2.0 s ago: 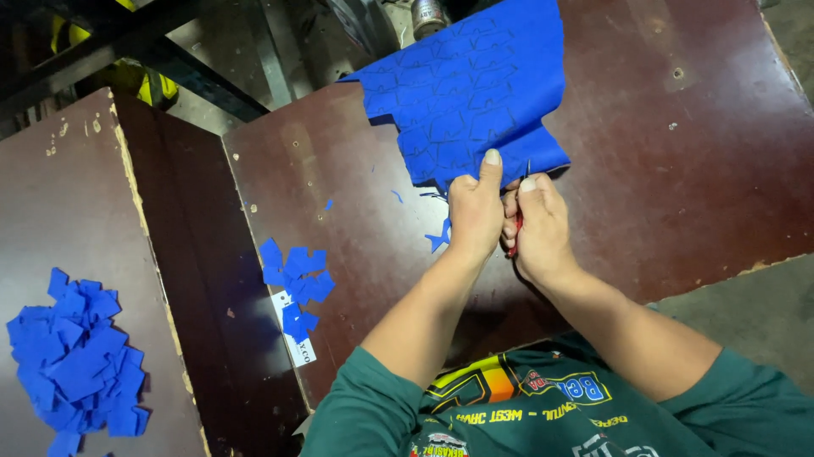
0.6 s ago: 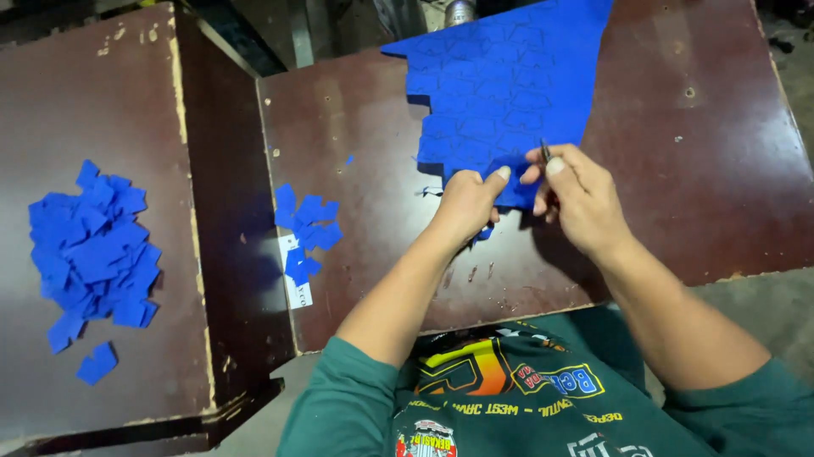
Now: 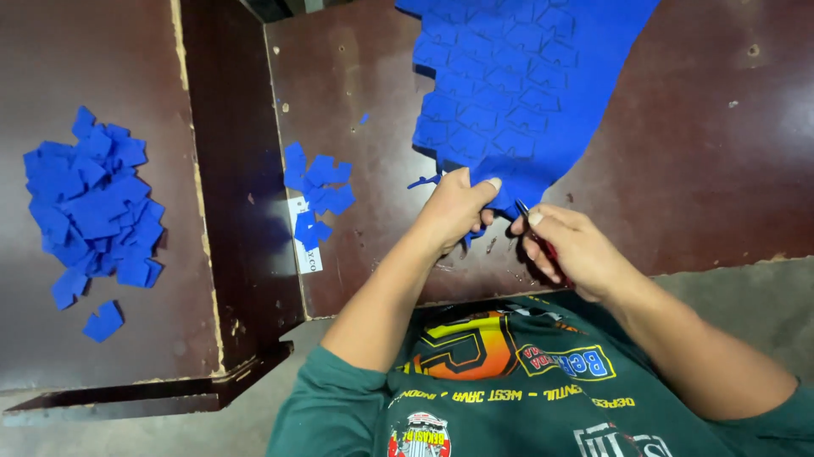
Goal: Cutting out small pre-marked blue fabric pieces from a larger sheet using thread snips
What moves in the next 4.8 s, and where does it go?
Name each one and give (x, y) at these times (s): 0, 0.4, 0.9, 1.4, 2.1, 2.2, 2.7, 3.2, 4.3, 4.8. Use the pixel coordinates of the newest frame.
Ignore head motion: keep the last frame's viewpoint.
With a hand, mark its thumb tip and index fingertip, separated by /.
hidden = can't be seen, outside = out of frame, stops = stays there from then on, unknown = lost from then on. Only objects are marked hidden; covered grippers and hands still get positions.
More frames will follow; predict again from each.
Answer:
large marked blue fabric sheet: (521, 76) (511, 89) (521, 69) (524, 74) (524, 80) (524, 79) (524, 83) (525, 82) (522, 71) (523, 69)
red-handled thread snips: (539, 237) (529, 238) (537, 222) (543, 224) (545, 222) (545, 221) (543, 221) (541, 216) (541, 204) (541, 198)
left hand: (500, 186)/(499, 200) (495, 190)/(493, 200) (506, 164)/(501, 179) (520, 168)/(511, 184) (518, 168)/(505, 184) (519, 169)/(504, 183) (517, 169)/(506, 183) (518, 171)/(504, 183) (526, 159)/(514, 176) (524, 154)/(513, 173)
right hand: (530, 215)/(521, 234) (525, 217)/(508, 227) (535, 197)/(514, 207) (541, 199)/(520, 205) (545, 196)/(525, 203) (544, 195)/(524, 203) (542, 195)/(523, 204) (543, 192)/(522, 202) (541, 177)/(523, 199) (540, 169)/(525, 194)

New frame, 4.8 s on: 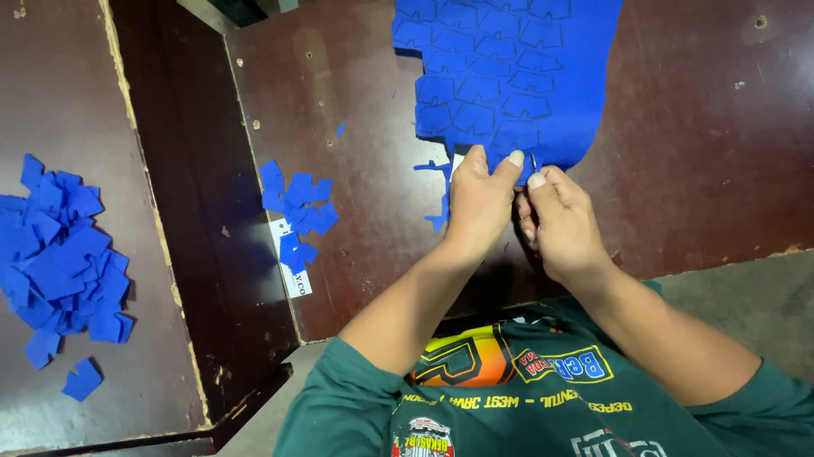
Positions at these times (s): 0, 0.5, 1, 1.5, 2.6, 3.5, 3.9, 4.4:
large marked blue fabric sheet: (506, 66) (507, 55) (504, 65) (553, 65) (540, 83) (528, 81) stops
red-handled thread snips: (535, 207) (540, 222) (583, 197) (578, 41) (467, 234) (455, 233) (463, 235) (464, 229)
left hand: (514, 159)/(504, 179) (517, 157)/(506, 175) (510, 173)/(507, 181) (457, 177)/(461, 178) (425, 185)/(431, 187) (419, 186)/(424, 187) (411, 185)/(416, 184) (419, 195)/(416, 188)
right hand: (532, 175)/(518, 203) (542, 191)/(518, 202) (589, 172)/(570, 150) (575, 29)/(591, 15) (444, 208)/(446, 239) (434, 212)/(438, 242) (443, 215)/(438, 231) (446, 209)/(438, 223)

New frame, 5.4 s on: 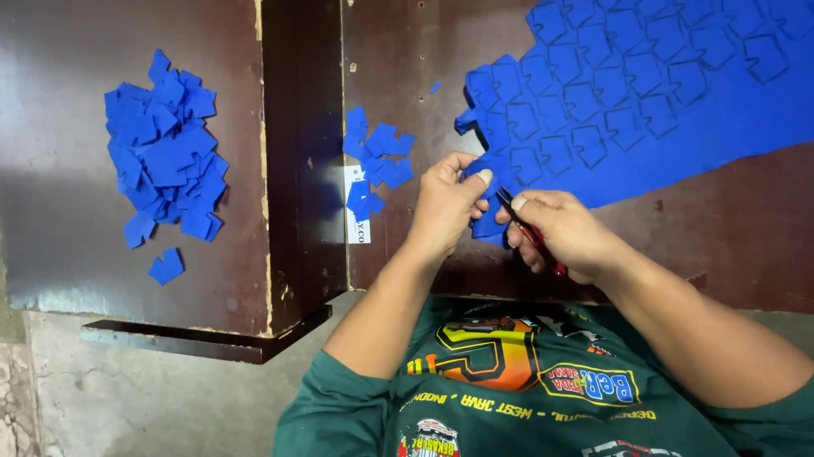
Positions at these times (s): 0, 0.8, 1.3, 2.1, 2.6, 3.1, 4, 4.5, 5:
large marked blue fabric sheet: (642, 91) (626, 86) (619, 85) (615, 87) (612, 88) (605, 88) (601, 90) (598, 91) (594, 91)
red-handled thread snips: (528, 230) (521, 227) (510, 223) (506, 222) (505, 220) (503, 219) (504, 218) stops
left hand: (484, 175)/(486, 168) (469, 183)/(475, 180) stops
right hand: (511, 201)/(503, 223) (505, 202)/(498, 223) (497, 201)/(490, 222) (497, 200)/(488, 221) (497, 199)/(488, 220) (496, 201)/(489, 219) (496, 204)/(487, 220) (489, 195)/(485, 224) (491, 195)/(484, 217)

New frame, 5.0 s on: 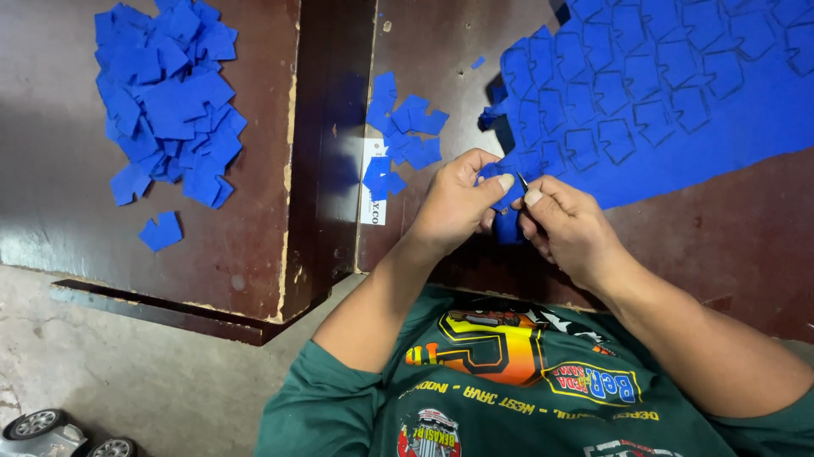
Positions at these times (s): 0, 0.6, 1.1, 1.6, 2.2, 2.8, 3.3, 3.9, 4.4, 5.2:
large marked blue fabric sheet: (668, 91) (680, 65) (682, 58) (685, 60) (686, 60) (711, 85) outside outside (813, 67) (788, 183)
red-handled thread snips: (535, 212) (540, 194) (538, 187) (538, 189) (560, 210) (689, 55) (702, 148) (708, 16) (711, 1) outside
left hand: (510, 177)/(513, 173) (510, 162)/(513, 161) (514, 155)/(515, 162) (515, 163)/(517, 164) (512, 169)/(518, 164) (519, 154)/(525, 156) (611, 102)/(608, 97) (631, 63)/(614, 67) (557, 135)/(580, 121) (576, 108)/(583, 74)
right hand: (529, 191)/(518, 213) (531, 173)/(520, 200) (532, 167)/(521, 188) (532, 168)/(519, 188) (545, 172)/(532, 189) (694, 35)/outside (733, 155)/(736, 163) outside outside outside

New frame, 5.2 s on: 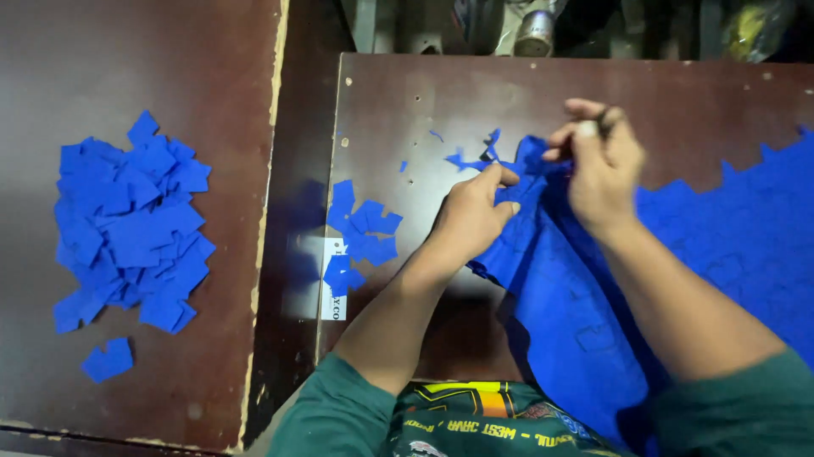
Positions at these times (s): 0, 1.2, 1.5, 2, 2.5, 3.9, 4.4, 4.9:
large marked blue fabric sheet: (674, 279) (618, 246) (621, 239) (628, 244) (642, 244) (623, 245) stops
red-handled thread snips: (598, 127) (533, 209) (529, 211) (548, 191) (557, 185) (522, 201) (532, 203) (523, 199)
left hand: (510, 212)/(513, 185) (485, 167)/(489, 159) (475, 163)/(482, 154) (499, 173)/(502, 153) (533, 178)/(507, 180) (493, 161)/(492, 172) (491, 157)/(490, 164) (496, 157)/(494, 171)
right hand: (582, 124)/(570, 109) (526, 185)/(503, 192) (522, 196)/(500, 206) (521, 196)/(530, 175) (521, 184)/(534, 178) (522, 188)/(497, 196) (534, 190)/(510, 197) (525, 189)/(504, 201)

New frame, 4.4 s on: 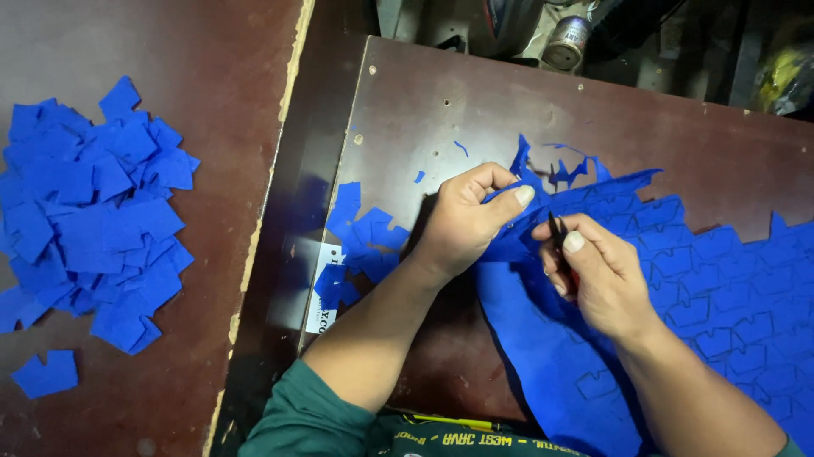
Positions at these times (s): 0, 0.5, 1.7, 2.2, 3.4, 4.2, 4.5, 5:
red-handled thread snips: (562, 249) (551, 242) (550, 232) (551, 230) (550, 227) (552, 226) (554, 224) (558, 223)
left hand: (525, 191)/(522, 197) (531, 192)/(525, 206) (530, 199)/(527, 218) (521, 203)/(529, 214) (523, 207)/(528, 220) (531, 213)/(528, 228) (532, 217)/(531, 233) (531, 220)/(529, 233)
right hand: (568, 236)/(537, 237) (556, 232)/(529, 239) (551, 220)/(530, 232) (552, 218)/(533, 231) (552, 219)/(536, 234) (552, 219)/(535, 233) (555, 219)/(537, 233) (563, 213)/(543, 226)

